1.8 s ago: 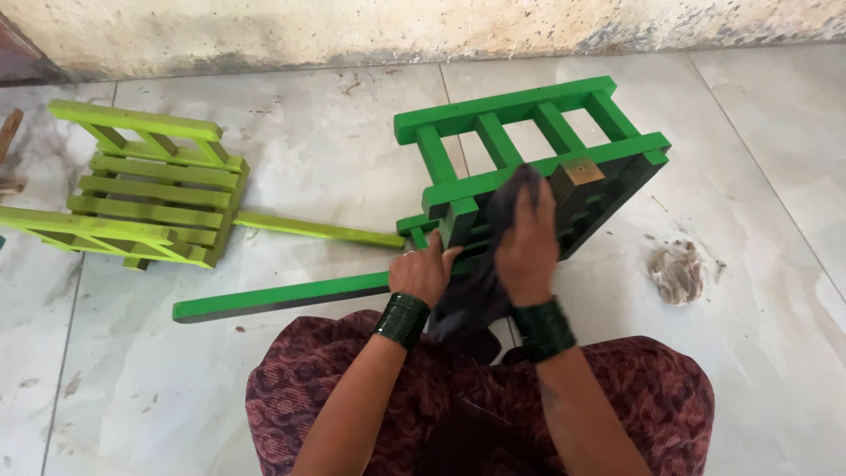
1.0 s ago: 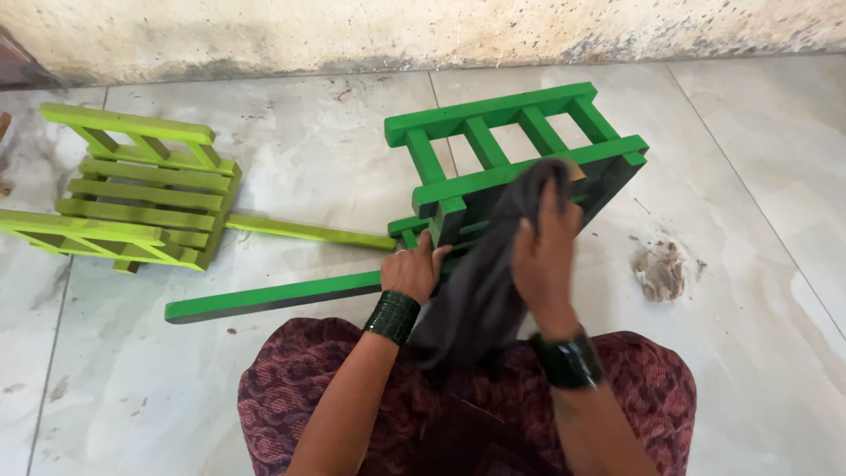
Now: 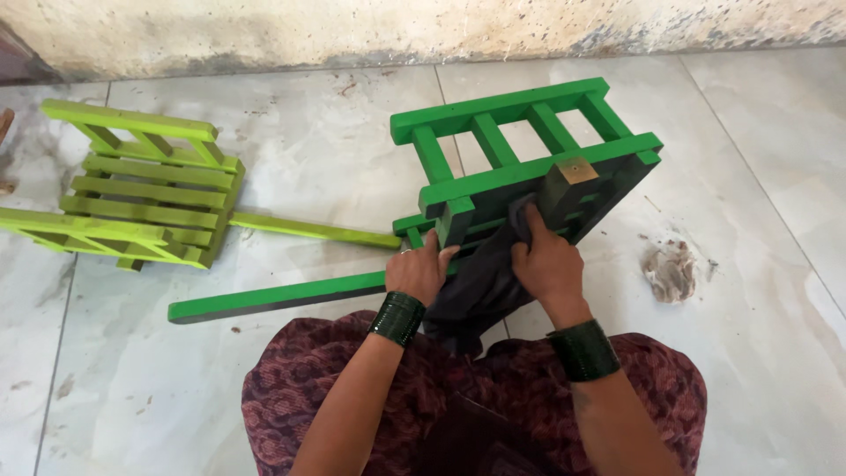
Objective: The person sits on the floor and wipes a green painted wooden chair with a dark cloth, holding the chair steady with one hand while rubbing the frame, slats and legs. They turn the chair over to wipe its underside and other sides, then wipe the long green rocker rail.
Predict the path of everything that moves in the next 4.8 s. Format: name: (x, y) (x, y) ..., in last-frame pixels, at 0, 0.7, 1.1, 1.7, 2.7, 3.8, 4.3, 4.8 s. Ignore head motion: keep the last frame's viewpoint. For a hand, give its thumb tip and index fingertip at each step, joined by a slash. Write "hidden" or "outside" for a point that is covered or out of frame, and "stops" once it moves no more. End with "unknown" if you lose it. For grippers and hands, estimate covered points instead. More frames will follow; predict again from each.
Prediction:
dark grey cloth: (481, 280) (482, 277) (469, 300) (459, 301) (457, 306) (452, 314) (438, 331) (431, 333)
right hand: (517, 244)/(526, 203) (516, 238)/(528, 199) (486, 277)/(491, 231) (470, 270)/(475, 235) (469, 267)/(472, 236) (466, 287)/(458, 247) (464, 314)/(467, 279) (453, 290)/(454, 267)

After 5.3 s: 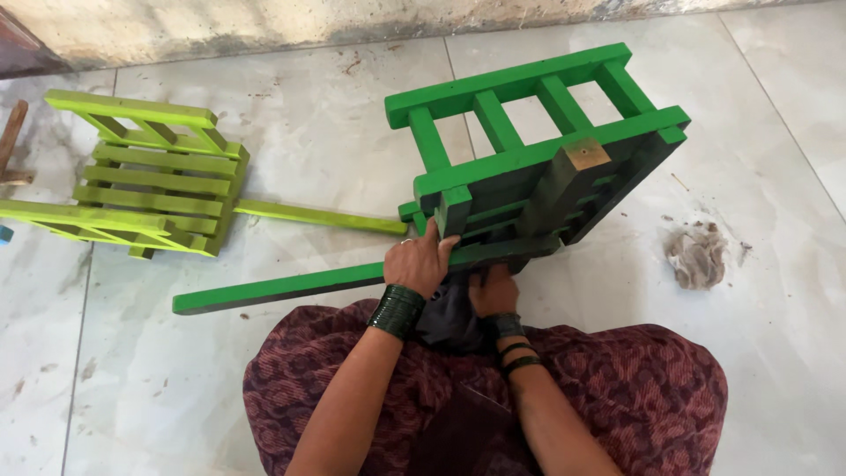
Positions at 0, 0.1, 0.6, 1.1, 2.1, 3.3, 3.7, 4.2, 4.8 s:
dark grey cloth: (448, 313) (449, 314) (445, 315) (457, 312) (449, 310) (464, 304) (463, 302) (468, 304) (461, 300)
left hand: (454, 238)/(430, 217) (454, 238)/(430, 217) (457, 237)/(433, 217) (460, 233)/(435, 215) (464, 231)/(438, 213) (465, 227)/(441, 208) stops
right hand: (472, 262)/(487, 247) (470, 262)/(485, 248) (461, 275)/(495, 241) (487, 275)/(488, 244) (471, 254)/(479, 237) (497, 273)/(494, 246) (491, 269)/(507, 244) (498, 286)/(506, 259) (489, 267)/(493, 240)

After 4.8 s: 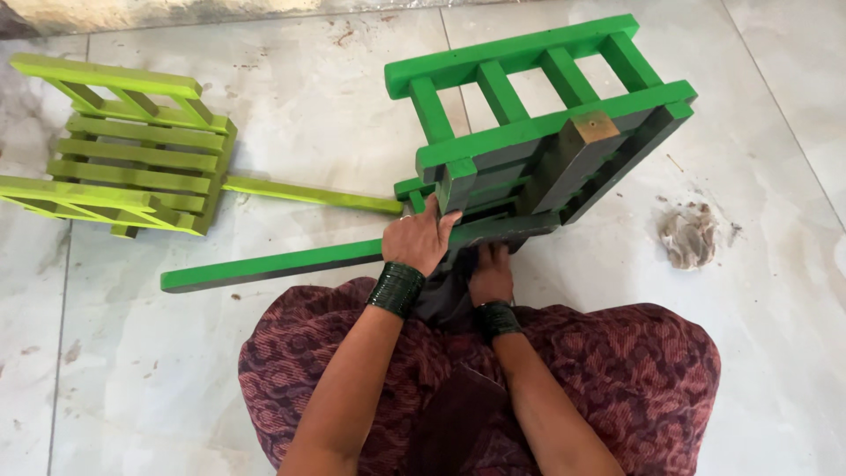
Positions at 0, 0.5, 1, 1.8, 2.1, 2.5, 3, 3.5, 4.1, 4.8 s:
dark grey cloth: (449, 290) (467, 298) (562, 308) (526, 292) (484, 291) (474, 291) (514, 292) (516, 294) (459, 290) (452, 305)
right hand: (478, 255)/(482, 226) (492, 284)/(507, 266) (651, 310)/(630, 275) (463, 262)/(500, 224) (453, 247)/(472, 229) (475, 248)/(493, 217) (442, 263)/(470, 225) (452, 279)/(458, 241) (446, 264)/(448, 234) (437, 283)/(451, 244)

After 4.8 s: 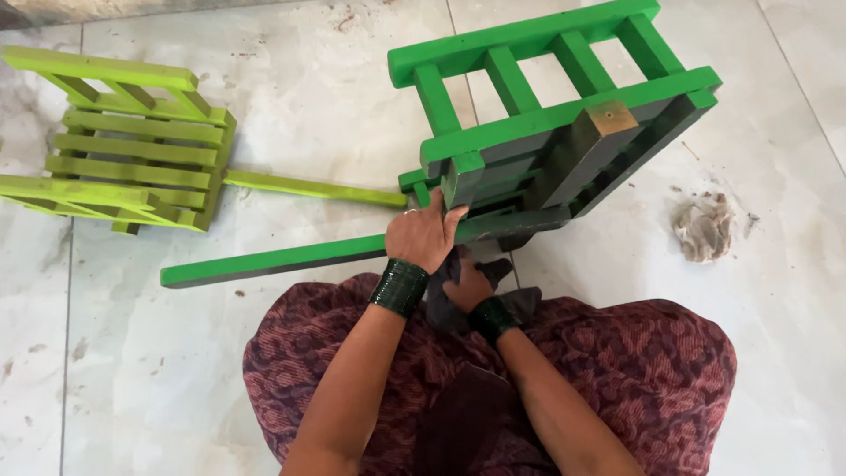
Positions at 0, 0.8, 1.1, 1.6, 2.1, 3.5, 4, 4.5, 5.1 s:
dark green wooden chair frame: (531, 130) (535, 124) (533, 124) (536, 120) (536, 114) (513, 123) (514, 120) (508, 121) (499, 129)
dark grey cloth: (456, 299) (500, 273) (496, 264) (467, 258) (444, 251) (500, 273) (480, 267) (510, 264) (469, 276)
left hand: (464, 208)/(435, 186) (468, 204)/(446, 181) (451, 182)/(404, 143) (446, 179)/(443, 137) (437, 164)/(449, 125) (469, 153)/(425, 129) (467, 151)/(425, 114) (458, 148)/(422, 110) (444, 157)/(410, 120)
right hand: (441, 276)/(456, 236) (549, 244)/(544, 207) (456, 267)/(477, 228) (487, 244)/(504, 205) (454, 258)/(461, 212) (563, 239)/(599, 197) (524, 243)/(524, 214) (584, 209)/(609, 165) (524, 232)/(539, 197)

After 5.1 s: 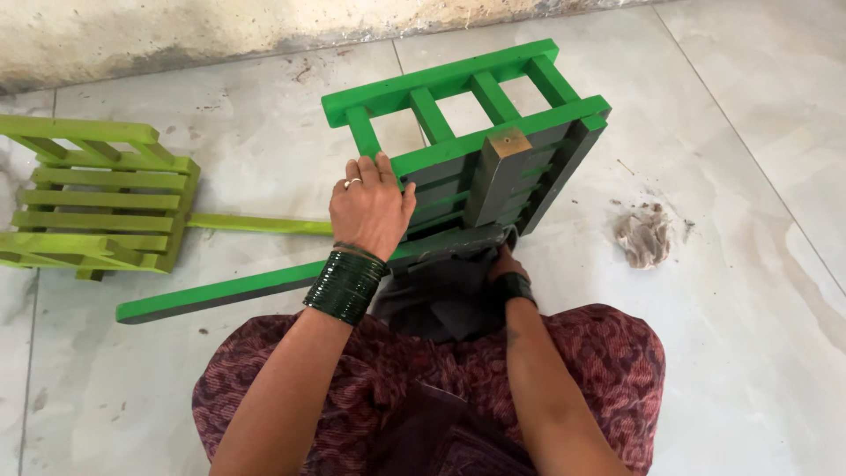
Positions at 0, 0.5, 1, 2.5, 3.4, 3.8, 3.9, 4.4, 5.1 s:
dark grey cloth: (447, 295) (493, 260) (457, 286) (467, 284) (477, 283) (531, 235) (538, 236) (546, 252) (555, 244)
left hand: (410, 186)/(377, 156) (406, 188)/(375, 158) (406, 188)/(375, 160) (384, 175)/(357, 148) (387, 172)/(359, 143) (388, 172)/(361, 144) (390, 172)/(363, 144) (394, 171)/(366, 143) (397, 167)/(370, 138)
right hand: (493, 251)/(505, 218) (562, 180)/(586, 138) (501, 232)/(518, 210) (524, 251)/(524, 228) (545, 226)/(540, 216) (628, 164)/(622, 128) (621, 171)/(613, 137) (616, 231)/(624, 218) (634, 153)/(606, 124)

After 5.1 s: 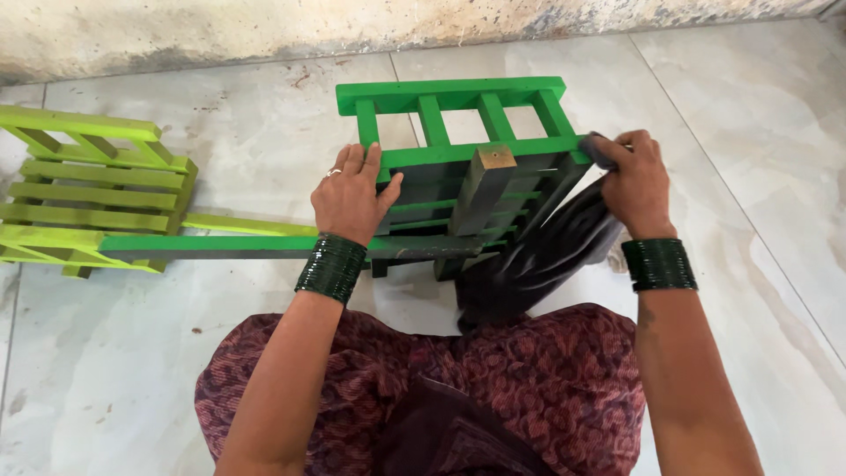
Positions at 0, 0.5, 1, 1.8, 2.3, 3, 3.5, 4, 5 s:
dark grey cloth: (546, 254) (547, 250) (542, 258) (532, 256) (615, 281) (500, 300) (500, 301) (480, 306) (473, 300)
left hand: (398, 175)/(373, 147) (397, 175)/(373, 147) (397, 174)/(374, 146) (400, 171)/(375, 143) (407, 179)/(376, 144) (401, 184)/(369, 149) (398, 207)/(369, 150) (398, 206)/(364, 152) (407, 207)/(372, 156)
right hand: (619, 169)/(594, 143) (626, 167)/(600, 148) (590, 182)/(599, 148) (605, 167)/(616, 146) (703, 275)/(700, 256) (519, 242)/(527, 254) (516, 245)/(516, 243) (484, 252)/(487, 247) (490, 236)/(490, 219)

